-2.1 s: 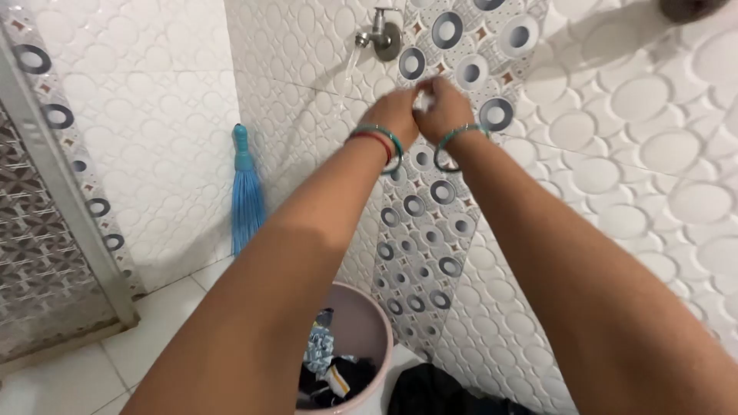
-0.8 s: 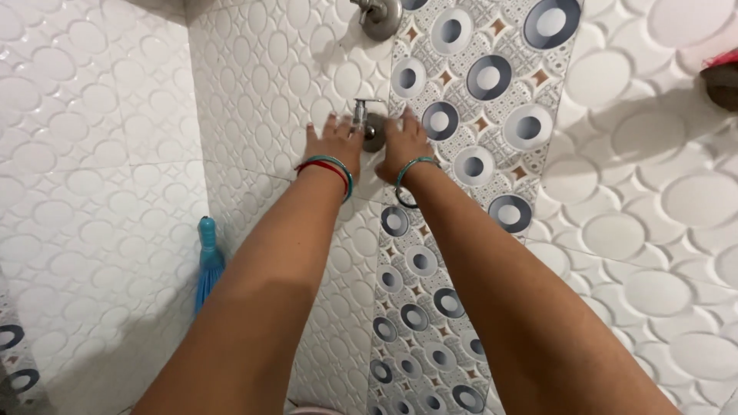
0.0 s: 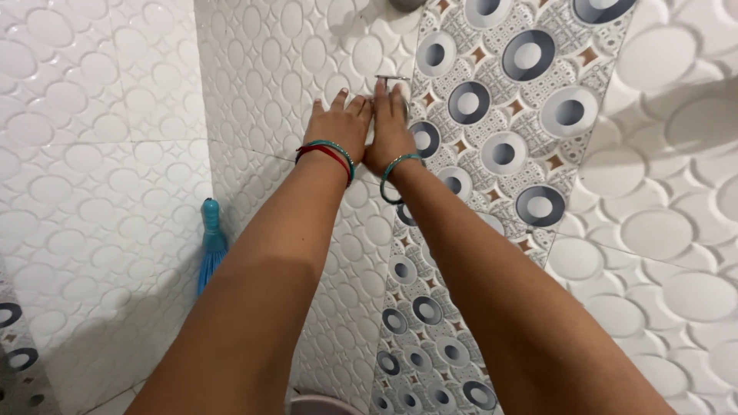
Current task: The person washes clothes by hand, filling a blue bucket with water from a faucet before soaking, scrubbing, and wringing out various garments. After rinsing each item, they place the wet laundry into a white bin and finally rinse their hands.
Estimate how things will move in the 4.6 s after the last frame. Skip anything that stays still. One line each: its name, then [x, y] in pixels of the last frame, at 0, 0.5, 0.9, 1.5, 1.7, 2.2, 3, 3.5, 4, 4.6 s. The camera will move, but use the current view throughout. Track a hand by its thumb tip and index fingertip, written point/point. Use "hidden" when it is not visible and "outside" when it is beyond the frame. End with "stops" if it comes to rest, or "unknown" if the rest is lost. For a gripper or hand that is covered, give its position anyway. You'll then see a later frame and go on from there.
thin chrome tap lever: [389, 78] [389, 78] [378, 85] [364, 94] [343, 97] [334, 101] [315, 75] hidden hidden hidden
left hand: [359, 133]/[368, 98] [355, 128]/[362, 112] [353, 130]/[365, 73] [349, 127]/[361, 82] [330, 122]/[342, 83] [320, 129]/[333, 85] [356, 188]/[373, 147] [425, 254]/[443, 207] [689, 392]/[700, 322] outside
right hand: [355, 146]/[383, 83] [378, 125]/[399, 70] [363, 119]/[371, 75] [354, 138]/[362, 90] [348, 131]/[344, 90] [349, 132]/[332, 92] [390, 207]/[371, 150] [470, 287]/[443, 211] outside/[705, 320] outside

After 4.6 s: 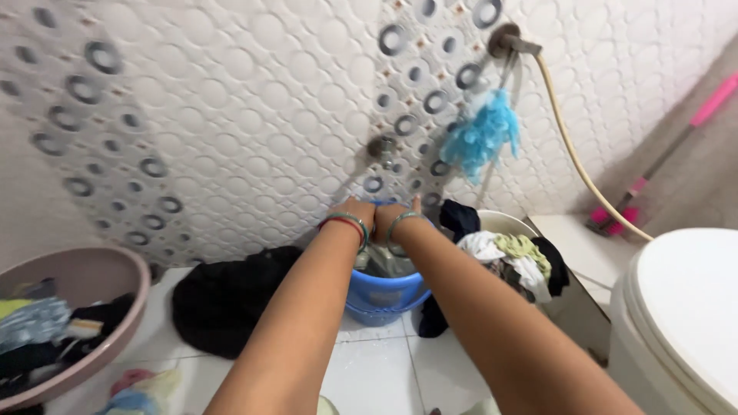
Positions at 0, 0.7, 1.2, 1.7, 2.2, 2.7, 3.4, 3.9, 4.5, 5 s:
olive-green garment: [386, 261] [382, 252] [383, 243] [383, 243] [383, 243] [372, 236] [373, 244] [378, 222] [374, 235] [358, 228]
left hand: [365, 219]/[367, 214] [381, 275]/[377, 261] [384, 169]/[383, 151] [377, 155]/[390, 131] [367, 156]/[385, 137] [364, 272]/[365, 253] [372, 255]/[375, 237] [377, 247]/[358, 212] [356, 207]/[356, 195] [313, 202]/[301, 201]
right hand: [368, 240]/[375, 225] [383, 277]/[386, 266] [390, 161]/[403, 137] [391, 144]/[385, 125] [391, 143]/[398, 126] [371, 268]/[372, 262] [372, 236]/[378, 239] [382, 197]/[385, 182] [374, 244]/[386, 231] [379, 226]/[384, 240]

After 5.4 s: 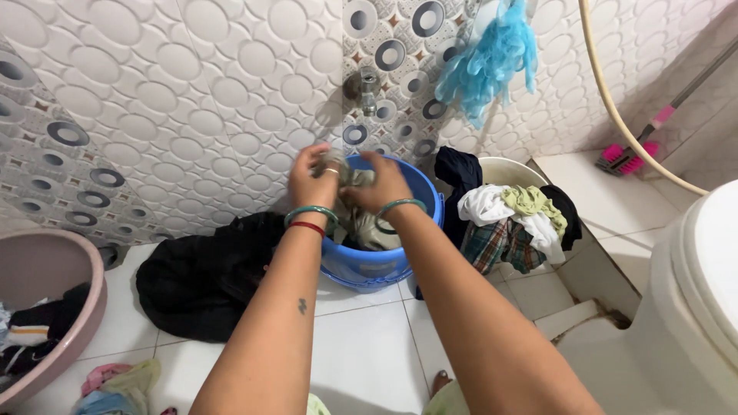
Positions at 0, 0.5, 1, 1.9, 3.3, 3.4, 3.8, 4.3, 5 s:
olive-green garment: [357, 202] [371, 200] [368, 175] [367, 186] [370, 211] [380, 211] [407, 196] [429, 179] [387, 218]
left hand: [334, 162]/[326, 147] [353, 168]/[348, 161] [342, 157]/[312, 131] [318, 142]/[314, 139] [339, 168]/[337, 159] [367, 163]/[369, 155] [403, 169]/[386, 158] [383, 141]/[373, 124] [375, 234]/[370, 217]
right hand: [347, 186]/[364, 153] [359, 161]/[362, 151] [361, 118]/[360, 103] [406, 126]/[415, 108] [378, 197]/[392, 167] [370, 206]/[374, 162] [411, 176]/[423, 154] [408, 170]/[409, 157] [384, 253]/[384, 220]

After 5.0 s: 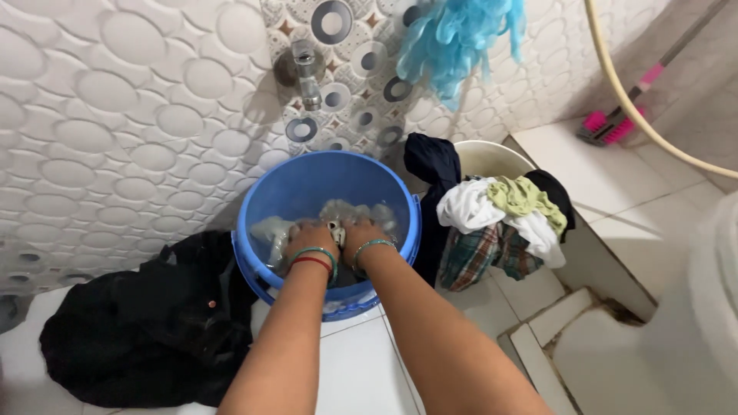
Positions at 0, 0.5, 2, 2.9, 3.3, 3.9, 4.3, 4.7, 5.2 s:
olive-green garment: [334, 228] [331, 212] [336, 182] [330, 221] [328, 202] [322, 219] [330, 248] [320, 232] [332, 243]
left hand: [329, 240]/[322, 219] [315, 216]/[313, 203] [313, 135]/[299, 115] [318, 256]/[313, 233] [316, 172]/[309, 151] [317, 248]/[310, 217] [310, 256]/[311, 256] [320, 245]/[298, 189] [312, 249]/[308, 231]
right hand: [343, 259]/[339, 219] [340, 214]/[348, 196] [329, 147]/[339, 127] [333, 255]/[340, 239] [324, 172]/[337, 154] [334, 251]/[330, 214] [344, 270]/[343, 256] [324, 243]/[332, 192] [346, 261]/[348, 240]

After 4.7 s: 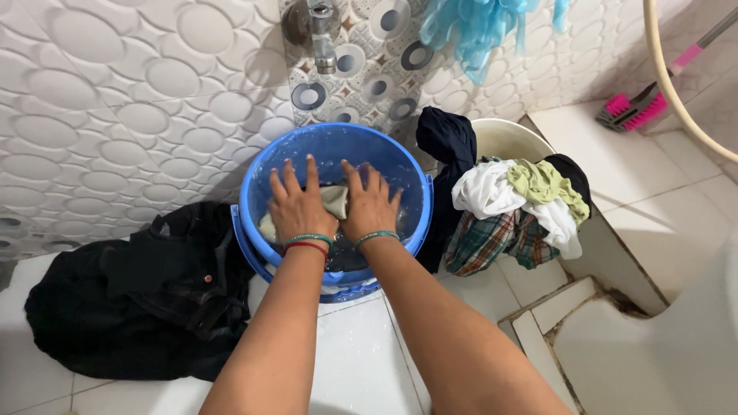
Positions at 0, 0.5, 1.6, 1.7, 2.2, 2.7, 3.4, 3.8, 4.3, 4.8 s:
olive-green garment: [331, 205] [340, 217] [334, 193] [334, 200] [345, 194] [337, 178] [351, 186] [356, 109] [359, 188] [335, 190]
left hand: [330, 219]/[309, 157] [319, 222]/[316, 203] [331, 237]/[325, 199] [330, 242]/[324, 224] [339, 227]/[332, 216] [328, 223]/[323, 181] [329, 186]/[325, 180] [328, 52]/[313, 4] [329, 148]/[340, 109] [323, 225]/[327, 191]
right hand: [335, 217]/[346, 163] [354, 237]/[356, 214] [336, 236]/[345, 202] [335, 239]/[346, 218] [339, 229]/[352, 219] [337, 228]/[346, 191] [359, 200]/[368, 202] [360, 37]/outside [353, 151]/[344, 93] [336, 238]/[326, 188]

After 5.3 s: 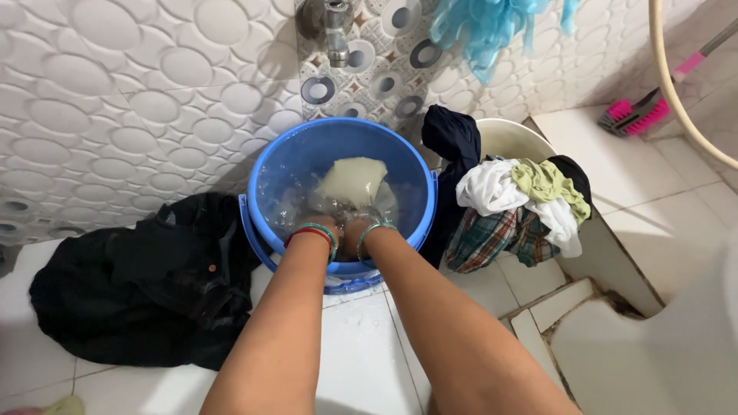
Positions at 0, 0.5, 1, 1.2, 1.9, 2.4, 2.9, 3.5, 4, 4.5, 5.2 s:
olive-green garment: [347, 194] [356, 170] [372, 101] [363, 141] [346, 184] [350, 181] [350, 196] [364, 173] [331, 124] [330, 135] [354, 175]
left hand: [328, 239]/[325, 235] [323, 123]/[324, 101] [341, 7]/outside [338, 96]/[346, 47] [341, 220]/[346, 203] [342, 199]/[337, 193] [339, 209]/[347, 176] [357, 125]/[354, 116] [339, 188]/[293, 117] [324, 197]/[297, 180] [334, 174]/[355, 126]
right hand: [346, 250]/[345, 238] [343, 121]/[337, 115] [386, 2]/outside [369, 89]/[354, 48] [358, 226]/[350, 213] [347, 232]/[352, 215] [359, 202]/[356, 161] [358, 142]/[367, 134] [309, 57]/[330, 45] [347, 12]/[359, 6] [361, 185]/[370, 122]

